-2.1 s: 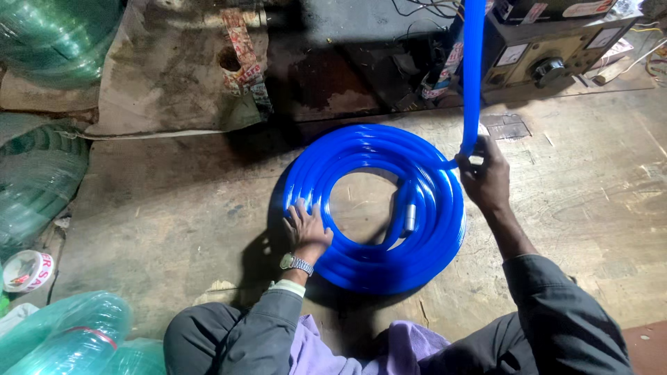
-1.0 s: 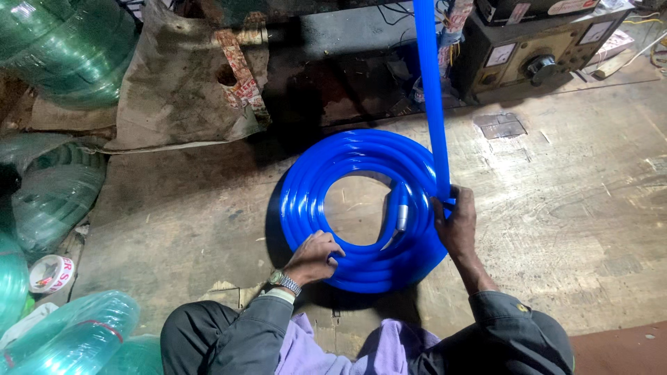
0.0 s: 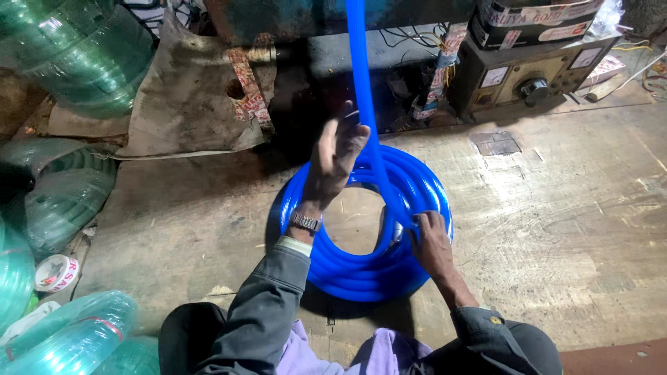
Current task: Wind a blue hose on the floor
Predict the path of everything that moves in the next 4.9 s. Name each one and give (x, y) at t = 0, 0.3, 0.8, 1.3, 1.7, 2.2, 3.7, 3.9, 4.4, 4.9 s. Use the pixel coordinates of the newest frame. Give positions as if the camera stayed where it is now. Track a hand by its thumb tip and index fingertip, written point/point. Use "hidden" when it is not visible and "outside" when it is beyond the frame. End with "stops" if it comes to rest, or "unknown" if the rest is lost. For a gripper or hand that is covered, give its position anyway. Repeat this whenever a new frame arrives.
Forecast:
blue hose: (367, 220) (368, 220) (364, 220) (360, 218) (355, 216) (354, 216) (360, 215) stops
left hand: (365, 134)/(352, 109) (384, 149)/(380, 133) (325, 176)/(345, 166) (322, 201)/(330, 209) (313, 205)/(328, 230) (312, 205)/(323, 221) (315, 209)/(322, 208) (318, 210)/(322, 210) (308, 206)/(299, 217) (312, 211)/(301, 206)
right hand: (409, 231)/(414, 219) (408, 235)/(411, 222) (418, 227)/(427, 197) (414, 208)/(423, 209) (415, 209)/(428, 203) (419, 209)/(431, 200) (369, 271)/(366, 253) (377, 267)/(372, 254) (385, 264)/(375, 255) (378, 273)/(376, 261)

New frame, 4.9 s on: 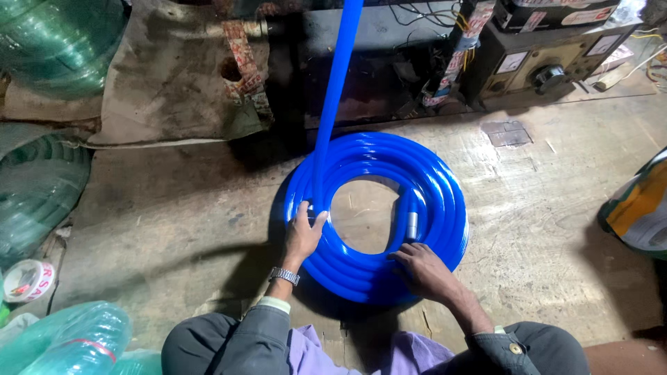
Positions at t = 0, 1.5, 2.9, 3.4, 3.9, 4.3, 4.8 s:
blue hose: (375, 217) (378, 217) (366, 213) (365, 170) (363, 192) (358, 208) (368, 213)
left hand: (324, 208)/(308, 201) (323, 215)/(312, 201) (318, 215)/(321, 204) (317, 220)/(323, 217) (311, 218)/(317, 209) (308, 210)/(315, 200) (312, 189)/(322, 180)
right hand: (394, 272)/(391, 260) (373, 272)/(371, 256) outside unknown

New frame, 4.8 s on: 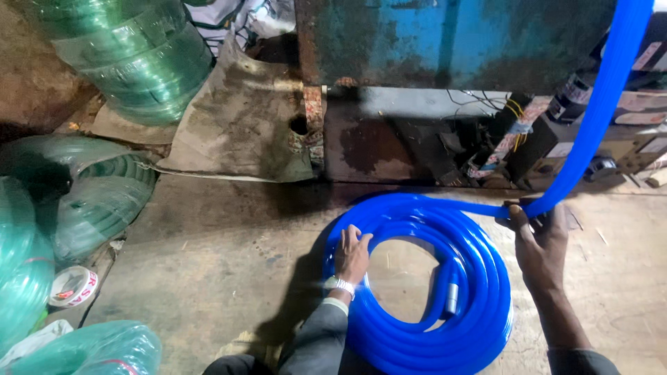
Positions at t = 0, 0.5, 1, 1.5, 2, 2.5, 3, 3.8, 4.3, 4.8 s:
blue hose: (419, 282) (421, 284) (421, 285) (421, 286) (419, 288) (422, 275) (418, 284) (446, 303) (456, 304) (434, 291)
left hand: (359, 246)/(370, 238) (367, 244)/(375, 239) (364, 247)/(374, 239) (364, 251)/(374, 239) (359, 270)/(363, 256) (356, 272)/(363, 259) (397, 261)/(398, 249) (519, 239)/(516, 268) (459, 208)/(455, 199) (392, 242)/(401, 239)
right hand: (511, 207)/(519, 206) (492, 221)/(504, 215) (505, 235)/(517, 230) (492, 242)/(507, 243) (479, 255)/(496, 254) (507, 262)/(522, 239) (495, 295)/(503, 281) (480, 303)/(486, 283) (483, 302)/(485, 278) (481, 288)/(475, 285)

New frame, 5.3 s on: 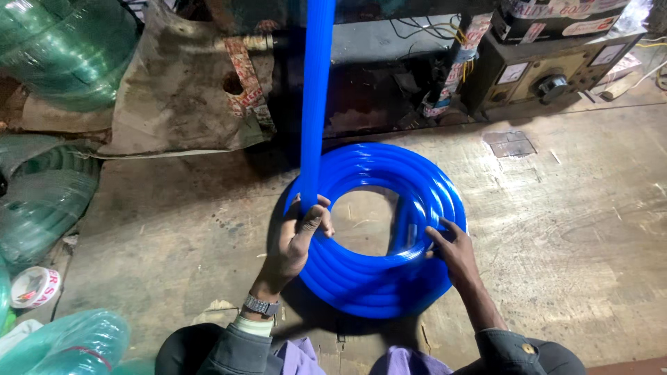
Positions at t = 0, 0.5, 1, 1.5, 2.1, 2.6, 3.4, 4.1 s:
left hand: (322, 207)/(329, 219) (323, 206)/(327, 206) (316, 199)/(318, 196) (315, 199)/(317, 198) (315, 198)/(315, 204) (308, 191)/(308, 199) (329, 209)/(313, 197) (326, 214)/(318, 196)
right hand: (426, 226)/(437, 219) (423, 227)/(440, 224) (421, 234)/(431, 218) (423, 237)/(429, 224) (383, 273)/(379, 255) (386, 264)/(383, 255) (389, 275)/(392, 267) (395, 272)/(385, 270)

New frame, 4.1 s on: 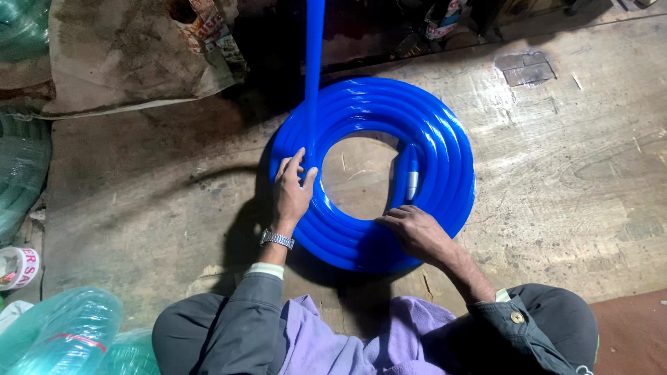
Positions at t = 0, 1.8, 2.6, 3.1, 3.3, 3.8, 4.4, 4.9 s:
left hand: (313, 169)/(303, 148) (316, 174)/(315, 156) (313, 175)/(316, 159) (313, 177)/(316, 162) (313, 177)/(313, 161) (315, 177)/(314, 162) (317, 182)/(316, 167) (322, 188)/(320, 174)

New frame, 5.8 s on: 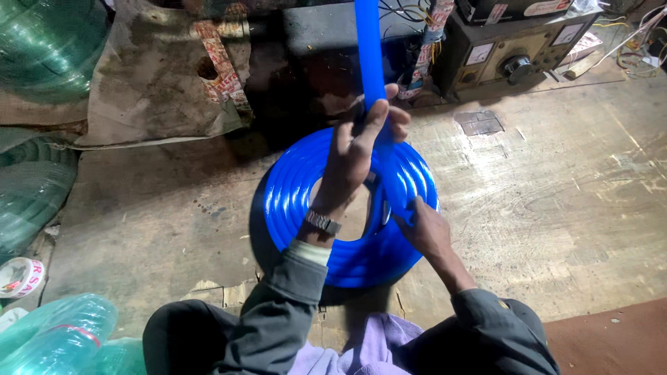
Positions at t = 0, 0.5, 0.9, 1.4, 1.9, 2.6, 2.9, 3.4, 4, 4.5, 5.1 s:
blue hose: (353, 204) (354, 206) (355, 205) (356, 204) (350, 201) (344, 196) (344, 194) (347, 192) (350, 194) stops
left hand: (385, 104)/(395, 90) (362, 138)/(388, 137) (364, 151)/(371, 176) (313, 158)/(303, 157) (290, 175)/(303, 168) (276, 175)/(293, 174) (279, 169)/(295, 172) (287, 172)/(302, 174) (289, 175)/(303, 177) (293, 180)/(298, 187) (306, 185)/(289, 175)
right hand: (395, 220)/(410, 207) (414, 218)/(404, 197) (400, 207)/(397, 201) (390, 212)/(393, 206) (391, 204)/(406, 206) (390, 208)/(404, 203) (388, 210)/(404, 197) (386, 209)/(404, 196) (356, 243)/(358, 229) (353, 250)/(358, 238) (352, 250)/(355, 237)

